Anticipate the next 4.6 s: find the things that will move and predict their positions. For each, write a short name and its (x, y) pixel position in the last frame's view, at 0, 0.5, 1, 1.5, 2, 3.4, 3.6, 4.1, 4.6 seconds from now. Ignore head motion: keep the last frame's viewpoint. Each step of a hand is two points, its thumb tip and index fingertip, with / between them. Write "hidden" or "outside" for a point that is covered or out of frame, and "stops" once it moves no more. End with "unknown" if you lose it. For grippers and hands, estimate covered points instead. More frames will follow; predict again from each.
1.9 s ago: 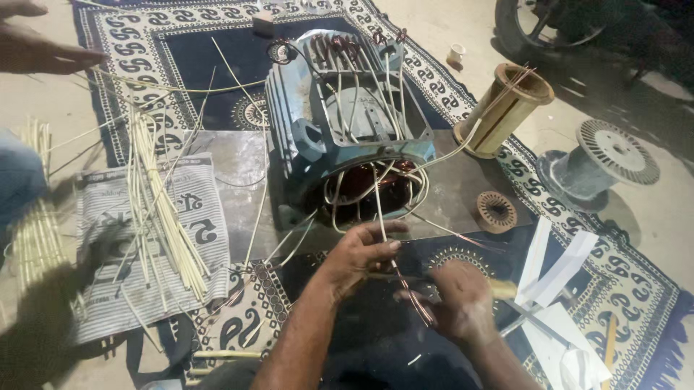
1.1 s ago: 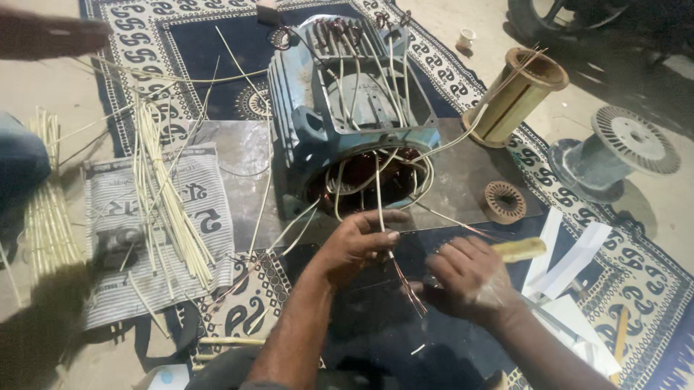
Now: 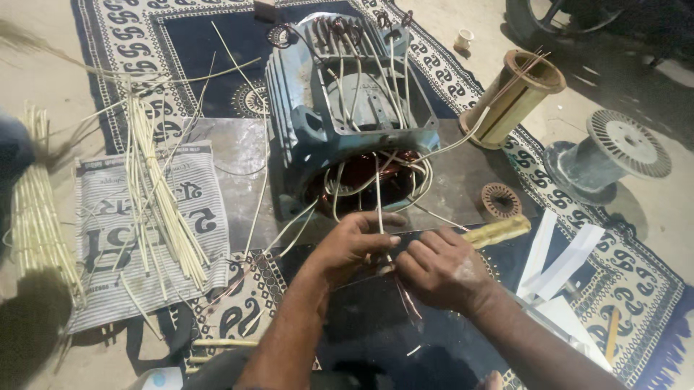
knife with yellow handle: (455, 244) (426, 353) (418, 296) (405, 296) (476, 349) (428, 237) (444, 251) (421, 250) (507, 272)
white-sleeved copper lead wire: (382, 232) (395, 230) (397, 232) (395, 232) (404, 227) (383, 216) (381, 214) (380, 219) (378, 220)
left hand: (395, 242)/(403, 225) (406, 238)/(409, 227) (405, 236)/(406, 235) (405, 237)/(403, 235) (427, 254)/(406, 246) (398, 233)/(409, 218) (399, 231)/(402, 225) (399, 231)/(397, 227) (402, 234)/(395, 234)
right hand: (398, 273)/(412, 268) (437, 312)/(434, 319) (431, 271)/(414, 293) (417, 265)/(404, 273) (488, 322)/(477, 313) (418, 234)/(411, 221) (447, 215)/(438, 209) (416, 238)/(413, 225) (539, 233)/(522, 226)

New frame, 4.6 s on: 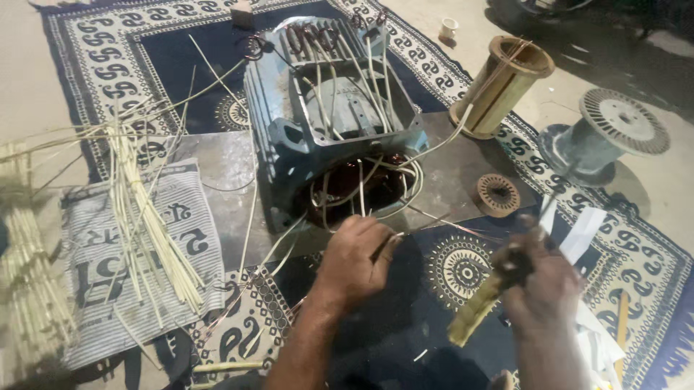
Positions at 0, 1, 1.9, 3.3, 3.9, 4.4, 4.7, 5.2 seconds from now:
knife with yellow handle: (507, 269) (419, 291) (444, 276) (404, 183) (347, 197) (369, 215) (541, 70) (365, 216)
white-sleeved copper lead wire: (369, 227) (378, 232) (378, 229) (353, 203) (326, 199) (348, 205) (346, 214) (349, 214)
left hand: (394, 240)/(387, 240) (399, 252)/(395, 246) (399, 249)/(399, 241) (356, 220)/(365, 226) (345, 219)/(351, 220) (354, 221)/(360, 228) (351, 220)/(356, 240) (349, 222)/(362, 228)
right hand: (537, 226)/(519, 220) (421, 255)/(418, 241) (449, 231)/(443, 233) (377, 191)/(371, 190) (344, 200)/(343, 196) (360, 220)/(354, 211) (476, 107)/(470, 112) (361, 223)/(354, 216)

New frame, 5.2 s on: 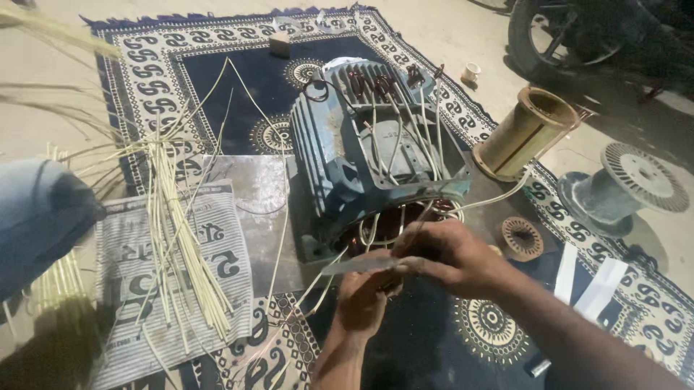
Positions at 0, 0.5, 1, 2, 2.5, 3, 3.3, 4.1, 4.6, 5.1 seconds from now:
knife with yellow handle: (410, 258) (517, 277) (449, 304) (522, 371) (512, 388) (475, 317) (570, 360) (426, 248) (593, 205) (457, 271)
white-sleeved copper lead wire: (393, 255) (418, 267) (418, 272) (419, 275) (421, 272) (423, 269) (421, 272) (391, 248) (389, 250) (409, 256)
left hand: (393, 262)/(404, 270) (428, 289)/(438, 283) (424, 307)/(440, 288) (420, 314)/(442, 291) (424, 306)/(444, 291) (427, 307)/(441, 294) (415, 303)/(437, 285) (387, 258)/(402, 257) (404, 260)/(411, 267) (426, 270)/(436, 270)
right hand: (406, 265)/(398, 257) (519, 248)/(503, 232) (437, 298)/(442, 280) (505, 356)/(519, 323) (496, 370)/(496, 348) (451, 341)/(448, 309) (535, 349)/(545, 319) (404, 271)/(402, 251) (520, 228)/(509, 216) (452, 279)/(442, 265)

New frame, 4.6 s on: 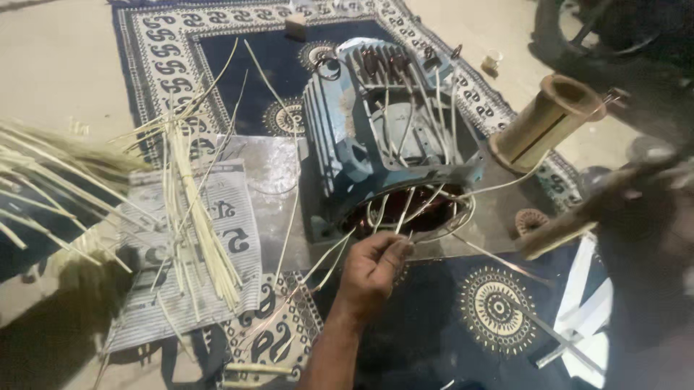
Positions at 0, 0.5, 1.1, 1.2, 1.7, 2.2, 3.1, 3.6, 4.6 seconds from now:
knife with yellow handle: (613, 195) (465, 257) (457, 269) (468, 276) (457, 278) (617, 231) (486, 323) (468, 305) (578, 356)
white-sleeved copper lead wire: (397, 233) (417, 240) (416, 242) (419, 246) (413, 247) (416, 247) (434, 257) stops
left hand: (412, 243)/(418, 251) (433, 254)/(443, 255) (436, 256)/(435, 263) (440, 263)/(437, 264) (427, 259)/(430, 266) (432, 264)/(435, 263) (440, 301)/(458, 279) (429, 291)/(451, 272) (435, 286)/(450, 284)
right hand: (533, 217)/(522, 205) (459, 265)/(450, 251) (451, 276)/(445, 264) (463, 265)/(458, 258) (444, 274)/(440, 258) (631, 216)/(612, 219) (467, 318)/(476, 300) (446, 296)/(457, 269) outside/(522, 388)

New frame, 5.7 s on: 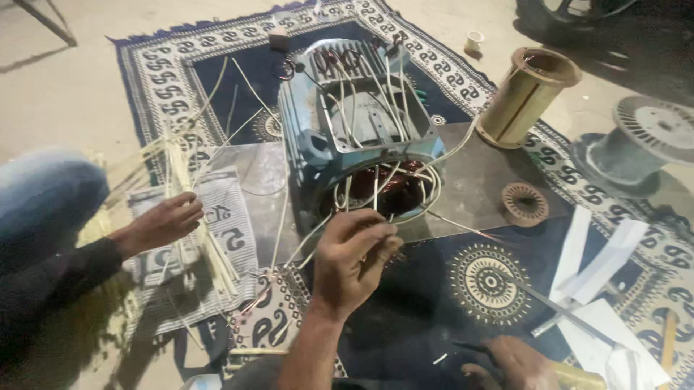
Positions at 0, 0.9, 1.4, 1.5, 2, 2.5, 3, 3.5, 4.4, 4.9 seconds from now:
knife with yellow handle: (526, 363) (475, 346) (455, 333) (451, 327) (437, 277) (461, 305) (426, 278) (470, 307) (452, 290) (511, 322)
white-sleeved copper lead wire: (375, 216) (325, 219) (358, 210) (360, 210) (374, 218) (395, 227) (389, 235) (390, 235) stops
left hand: (395, 240)/(388, 230) (296, 220)/(300, 208) (354, 225)/(355, 214) (358, 224)/(362, 213) (387, 238)/(394, 230) (418, 253)/(419, 242) (413, 253)/(413, 243) (414, 254)/(413, 245) (397, 267)/(417, 245) (398, 265)/(413, 251)
right hand: (469, 368)/(486, 338) (463, 349)/(457, 322) (450, 337)/(438, 319) (442, 324)/(427, 307) (407, 260)/(410, 229) (469, 240)/(462, 243) (422, 264)/(420, 253) (463, 273)/(468, 252) (431, 265)/(442, 243) (493, 295)/(510, 272)

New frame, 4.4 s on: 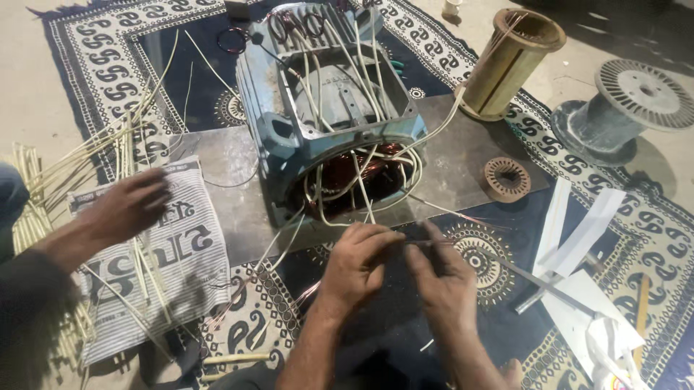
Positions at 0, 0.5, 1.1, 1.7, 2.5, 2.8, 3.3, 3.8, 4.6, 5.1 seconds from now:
knife with yellow handle: (436, 276) (499, 308) (508, 295) (507, 292) (453, 293) (491, 286) (427, 263) (494, 221) (554, 331) (494, 319)
white-sleeved copper lead wire: (374, 225) (374, 224) (375, 222) (370, 218) (372, 219) (374, 221) (369, 217) (365, 218) (359, 221) (256, 209)
left hand: (377, 259)/(397, 234) (378, 256)/(394, 240) (378, 256)/(395, 241) (382, 248)/(393, 238) (392, 244)/(394, 233) (395, 246)/(397, 233) (373, 248)/(388, 231) (377, 250)/(387, 240) (386, 258)/(384, 239) (206, 209)/(225, 204)
right hand: (414, 252)/(424, 227) (479, 281)/(496, 255) (453, 288)/(474, 250) (474, 302)/(480, 273) (455, 246)/(451, 251) (493, 252)/(482, 253) (398, 252)/(400, 228) (416, 265)/(431, 246) (486, 354)/(492, 326) (461, 326)/(463, 295)

